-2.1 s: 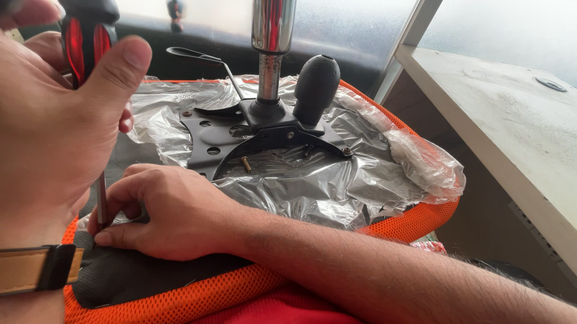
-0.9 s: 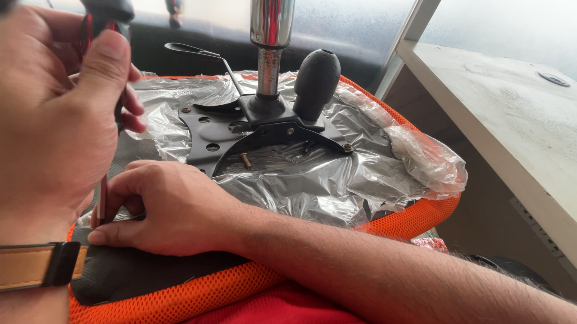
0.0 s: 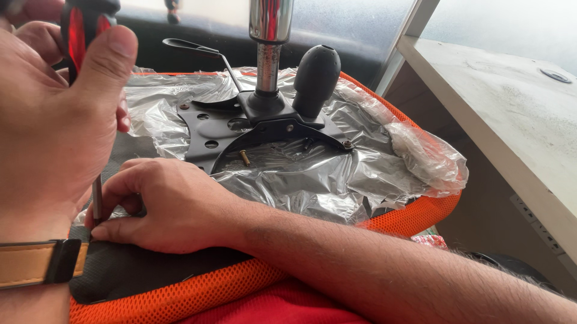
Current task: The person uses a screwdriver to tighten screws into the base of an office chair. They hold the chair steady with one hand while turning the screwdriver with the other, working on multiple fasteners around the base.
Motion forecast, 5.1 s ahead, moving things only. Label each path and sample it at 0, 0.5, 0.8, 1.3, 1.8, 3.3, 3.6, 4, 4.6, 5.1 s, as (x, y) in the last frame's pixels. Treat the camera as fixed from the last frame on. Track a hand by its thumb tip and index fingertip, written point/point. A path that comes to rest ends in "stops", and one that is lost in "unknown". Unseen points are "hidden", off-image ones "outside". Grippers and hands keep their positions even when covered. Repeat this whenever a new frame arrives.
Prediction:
red and black screwdriver: (92, 86) (86, 82) (99, 90) (107, 92) (107, 93) (111, 90) (114, 91) (108, 85) (98, 76) (93, 72)
left hand: (109, 25)/(111, 55) (104, 19)/(116, 57) (66, 12)/(106, 55) (74, 9)/(110, 55) (67, 7)/(108, 53) (71, 14)/(119, 62) (99, 20)/(130, 86) (88, 24)/(111, 89) (144, 44)/(137, 84) (115, 33)/(126, 78)
right hand: (97, 241)/(89, 223) (94, 240)/(93, 226) (100, 241)/(94, 222) (101, 240)/(91, 220) (102, 238)/(91, 220) (98, 239)/(99, 219) (101, 236)/(94, 224) (100, 238)/(92, 225) (96, 237)/(110, 224) (97, 237)/(99, 224)

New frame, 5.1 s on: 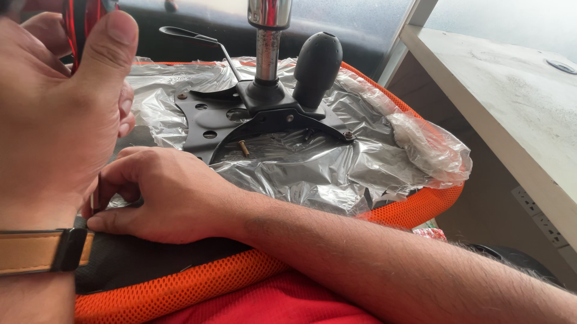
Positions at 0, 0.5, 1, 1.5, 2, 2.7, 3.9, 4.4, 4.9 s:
red and black screwdriver: (87, 59) (83, 55) (77, 48) (71, 44) (107, 76) (55, 94) hidden (261, 78) (299, 74)
brass bolt: (244, 148) (244, 148) (244, 148) (244, 148) (244, 148) hidden (264, 143) (283, 143) hidden
left hand: (108, 16)/(122, 66) (112, 4)/(124, 57) (104, 5)/(122, 73) (95, 13)/(118, 71) (72, 24)/(108, 84) (95, 14)/(99, 71) unknown
right hand: (94, 231)/(96, 217) (92, 230)/(96, 217) (94, 231)/(95, 215) (91, 233)/(93, 216) (90, 236)/(93, 216) (118, 188)/(86, 133) (265, 147)/(266, 137) (342, 129)/(339, 117) (351, 136)/(346, 121)

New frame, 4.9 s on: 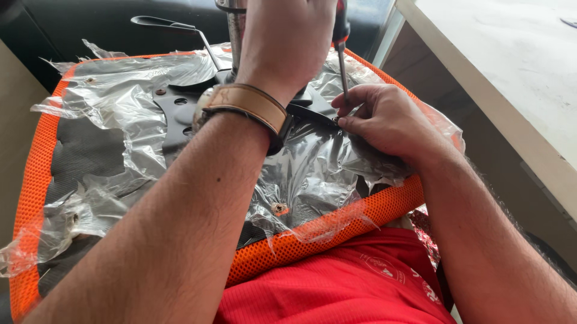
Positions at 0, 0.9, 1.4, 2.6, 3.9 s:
red and black screwdriver: (273, 58) (337, 47) (338, 20) (359, 15) (349, 17)
right hand: (341, 124)/(335, 107) (340, 123)/(334, 112) (333, 113)/(337, 107) stops

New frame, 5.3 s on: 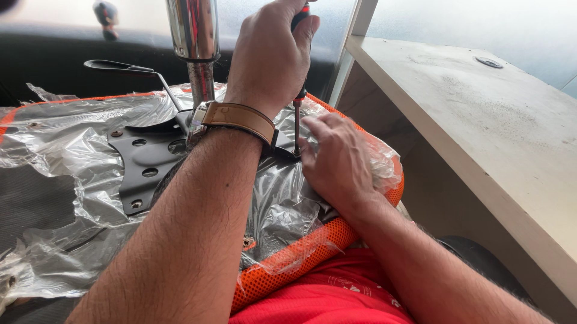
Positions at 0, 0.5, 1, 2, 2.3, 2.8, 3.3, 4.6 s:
red and black screwdriver: (301, 76) (299, 76) (299, 79) (301, 75) (307, 76) (314, 73) (310, 73) (300, 65)
left hand: (320, 15)/(309, 7) (315, 12)/(307, 10) (311, 14)/(307, 9) (331, 26)/(305, 20) (324, 17)/(319, 11) (328, 22)/(320, 15) (318, 27)/(317, 3) (321, 35)/(302, 9)
right hand: (300, 145)/(310, 126) (313, 165)/(332, 139) (321, 158)/(340, 143) (296, 127)/(293, 119) (296, 126)/(292, 118) (300, 129)/(293, 121) (298, 132)/(290, 124) (293, 133)/(287, 131)

